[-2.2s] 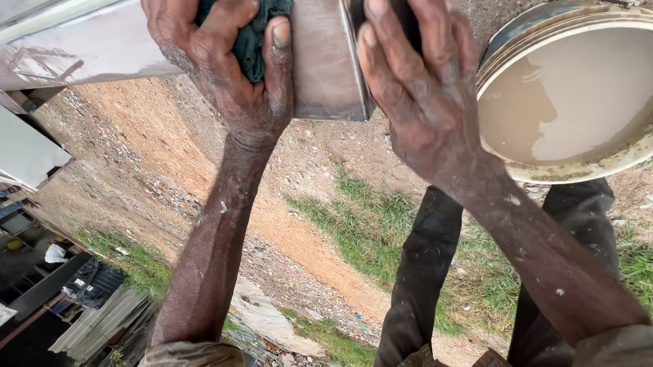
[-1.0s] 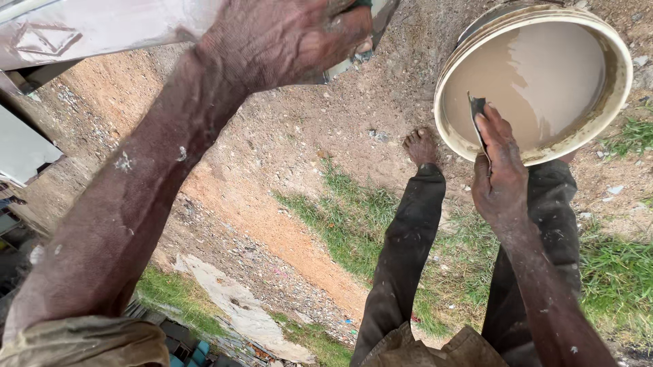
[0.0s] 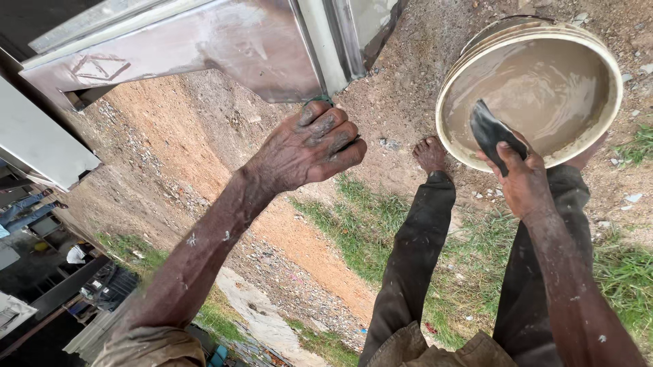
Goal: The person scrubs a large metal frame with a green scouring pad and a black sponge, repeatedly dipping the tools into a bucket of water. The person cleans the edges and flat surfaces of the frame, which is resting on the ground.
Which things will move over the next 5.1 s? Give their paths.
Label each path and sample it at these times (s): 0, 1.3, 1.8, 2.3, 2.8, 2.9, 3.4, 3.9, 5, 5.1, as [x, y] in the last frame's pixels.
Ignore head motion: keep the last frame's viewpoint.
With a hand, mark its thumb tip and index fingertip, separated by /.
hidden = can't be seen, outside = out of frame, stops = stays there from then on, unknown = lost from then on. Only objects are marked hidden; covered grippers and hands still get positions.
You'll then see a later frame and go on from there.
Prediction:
green scouring pad: [324, 100] [263, 27] [251, 30] [257, 40] [262, 32] [305, 4] [330, 96] hidden outside outside
flat black sanding sponge: [493, 136] [336, 86] [312, 28] [307, 43] [346, 112] [367, 122] [514, 129] [545, 112] outside outside
left hand: [346, 143]/[359, 143] [283, 38]/[270, 16] [281, 48]/[268, 25] [290, 53]/[268, 31] [275, 23]/[260, 8] [323, 29]/outside [351, 133]/[369, 127] [379, 38]/[385, 28] outside outside
right hand: [499, 144]/[493, 127] [330, 139]/[343, 89] [313, 100]/[319, 42] [293, 86]/[298, 16] [347, 130]/[347, 82] [383, 154]/[383, 114] [516, 152]/[520, 129] [546, 110]/[555, 104] outside outside

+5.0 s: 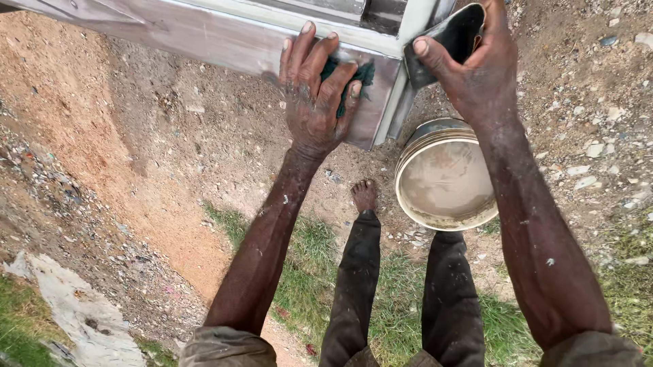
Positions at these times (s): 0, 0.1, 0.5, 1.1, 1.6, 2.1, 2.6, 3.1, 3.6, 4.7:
green scouring pad: [345, 77] [346, 73] [340, 67] [355, 78] [345, 90] [337, 137] [331, 172] [413, 229] [389, 222] [398, 237]
flat black sanding sponge: [447, 43] [449, 40] [440, 24] [456, 65] [438, 99] [466, 193] [448, 210] [420, 191] [419, 195] [415, 146]
right hand: [429, 58]/[471, 7] [415, 41]/[464, 17] [417, 57]/[468, 4] [426, 67]/[481, 23] [421, 97]/[476, 59] [464, 185]/[487, 172] [446, 208]/[459, 201] [429, 198]/[435, 193] [419, 204]/[422, 193] [385, 182]/[417, 147]

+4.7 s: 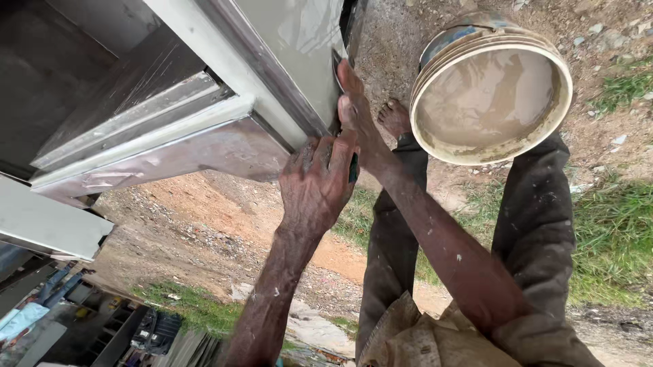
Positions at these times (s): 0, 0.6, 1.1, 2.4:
green scouring pad: [354, 167] [309, 135] [314, 146] [318, 140]
flat black sanding sponge: [338, 69] [334, 143] [351, 62] [345, 106]
left hand: [355, 157]/[346, 127] [318, 120]/[325, 111] [315, 128]/[325, 124] [301, 120]/[323, 116]
right hand: [333, 122]/[342, 68] [333, 139]/[342, 104] [333, 124]/[342, 92] [347, 152]/[347, 113]

